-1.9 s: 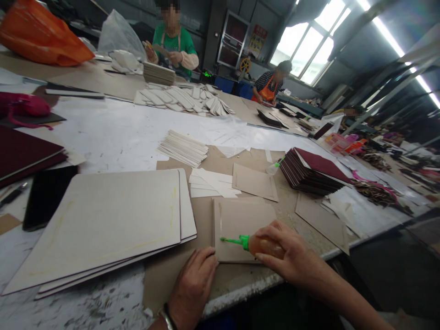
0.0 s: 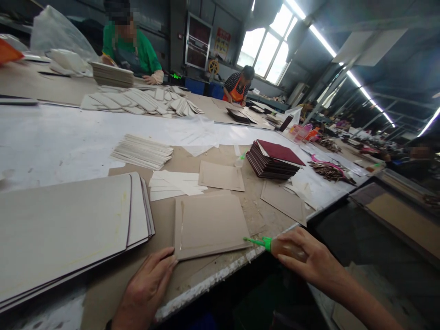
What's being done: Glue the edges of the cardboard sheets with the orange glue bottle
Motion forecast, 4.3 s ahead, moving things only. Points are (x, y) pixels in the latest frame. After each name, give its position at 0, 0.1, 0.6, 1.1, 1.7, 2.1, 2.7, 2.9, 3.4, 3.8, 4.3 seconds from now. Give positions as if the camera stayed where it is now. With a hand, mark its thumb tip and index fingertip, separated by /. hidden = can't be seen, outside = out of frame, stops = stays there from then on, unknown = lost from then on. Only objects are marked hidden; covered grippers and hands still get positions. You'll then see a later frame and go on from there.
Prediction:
orange glue bottle with green nozzle: (284, 247) (286, 247) (267, 207) (273, 215) (284, 242) (272, 248) (267, 229) (266, 219) (261, 210) (263, 214) (261, 215)
left hand: (173, 268)/(179, 259) (172, 268)/(179, 258) (172, 268)/(179, 256) (171, 266)/(179, 255) (175, 266)/(178, 256) (172, 262)/(177, 256) (171, 263)/(175, 257) (172, 265)/(173, 252) (173, 267)/(177, 245) stops
right hand: (282, 254)/(277, 244) (283, 253)/(279, 243) (263, 213)/(263, 205) (269, 220)/(266, 214) (280, 248)/(275, 238) (269, 254)/(264, 242) (269, 226)/(265, 211) (267, 216)/(272, 209) (262, 210)/(267, 202) (269, 221)/(269, 212) (255, 252)/(244, 238)

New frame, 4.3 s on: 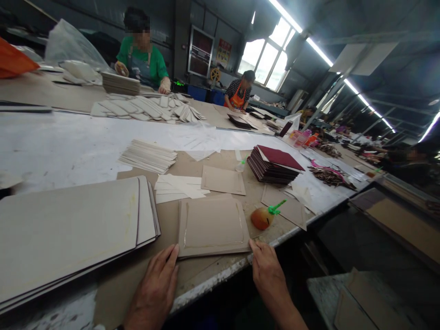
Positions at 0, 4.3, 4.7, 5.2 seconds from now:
orange glue bottle with green nozzle: (262, 218) hidden (233, 235) (212, 211)
left hand: (176, 269)/(183, 245) (188, 259)/(186, 248) (180, 264)/(186, 252) (174, 261)/(184, 251)

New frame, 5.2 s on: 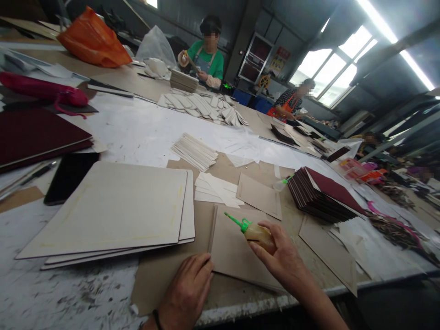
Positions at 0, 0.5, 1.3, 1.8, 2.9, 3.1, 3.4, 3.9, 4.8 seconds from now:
orange glue bottle with green nozzle: (258, 236) (253, 226) (254, 228) (257, 246) (260, 283) (262, 285) (280, 292) (317, 311) (318, 261)
left hand: (208, 273)/(217, 265) (206, 273)/(215, 263) (204, 269)/(214, 266) (204, 269)/(214, 267) (197, 275)/(215, 270) stops
right hand: (255, 243)/(257, 226) (249, 231)/(249, 220) (250, 235)/(247, 227) (254, 253)/(250, 244) (260, 295)/(252, 281) (261, 296)/(253, 283) (281, 304)/(272, 291) (315, 319)/(306, 302) (315, 266)/(311, 253)

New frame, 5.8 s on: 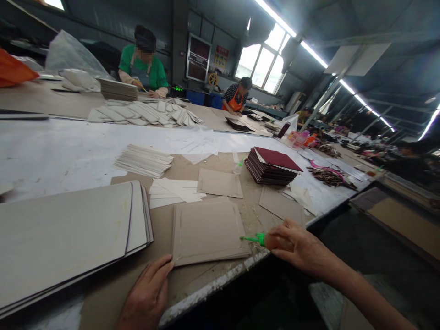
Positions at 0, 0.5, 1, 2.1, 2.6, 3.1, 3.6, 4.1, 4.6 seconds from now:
orange glue bottle with green nozzle: (276, 242) (272, 233) (276, 251) (213, 250) (254, 259) (281, 261) (258, 211) (258, 216) (257, 218)
left hand: (164, 275)/(176, 264) (162, 275)/(176, 265) (160, 275)/(175, 264) (157, 275)/(174, 263) (159, 275)/(174, 265) (161, 277)/(173, 265) (160, 276)/(171, 263) (160, 274)/(173, 253) (162, 275)/(174, 255)
right hand: (275, 248)/(269, 239) (271, 240)/(267, 231) (278, 260)/(272, 246) (216, 259)/(211, 246) (255, 267)/(249, 255) (279, 269)/(275, 245) (256, 212)/(262, 205) (263, 225)/(264, 215) (255, 256)/(242, 247)

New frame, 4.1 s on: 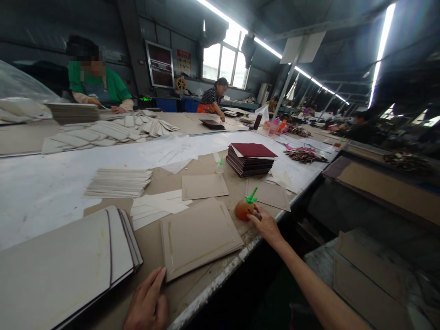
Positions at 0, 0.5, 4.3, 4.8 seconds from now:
orange glue bottle with green nozzle: (244, 209) (242, 211) (245, 207) (246, 228)
left hand: (156, 294)/(165, 269) (158, 295)/(166, 271) (161, 286)/(167, 271) (156, 289)/(163, 282)
right hand: (250, 216)/(250, 207) (247, 247)/(234, 242) (237, 207)/(246, 201) (250, 215)/(244, 217)

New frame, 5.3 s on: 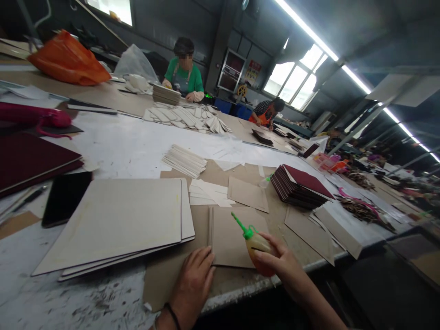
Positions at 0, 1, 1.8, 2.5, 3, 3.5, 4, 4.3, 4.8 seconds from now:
orange glue bottle with green nozzle: (260, 252) (246, 219) (249, 224) (246, 218) (251, 236) (254, 254) (250, 236) (253, 256) (258, 268)
right hand: (257, 251)/(255, 235) (242, 225)/(242, 216) (245, 229)/(245, 222) (242, 223)/(242, 216) (248, 242)/(247, 233) (253, 262)/(251, 252) (246, 242)/(247, 233) (251, 263)/(249, 251) (255, 276)/(253, 262)

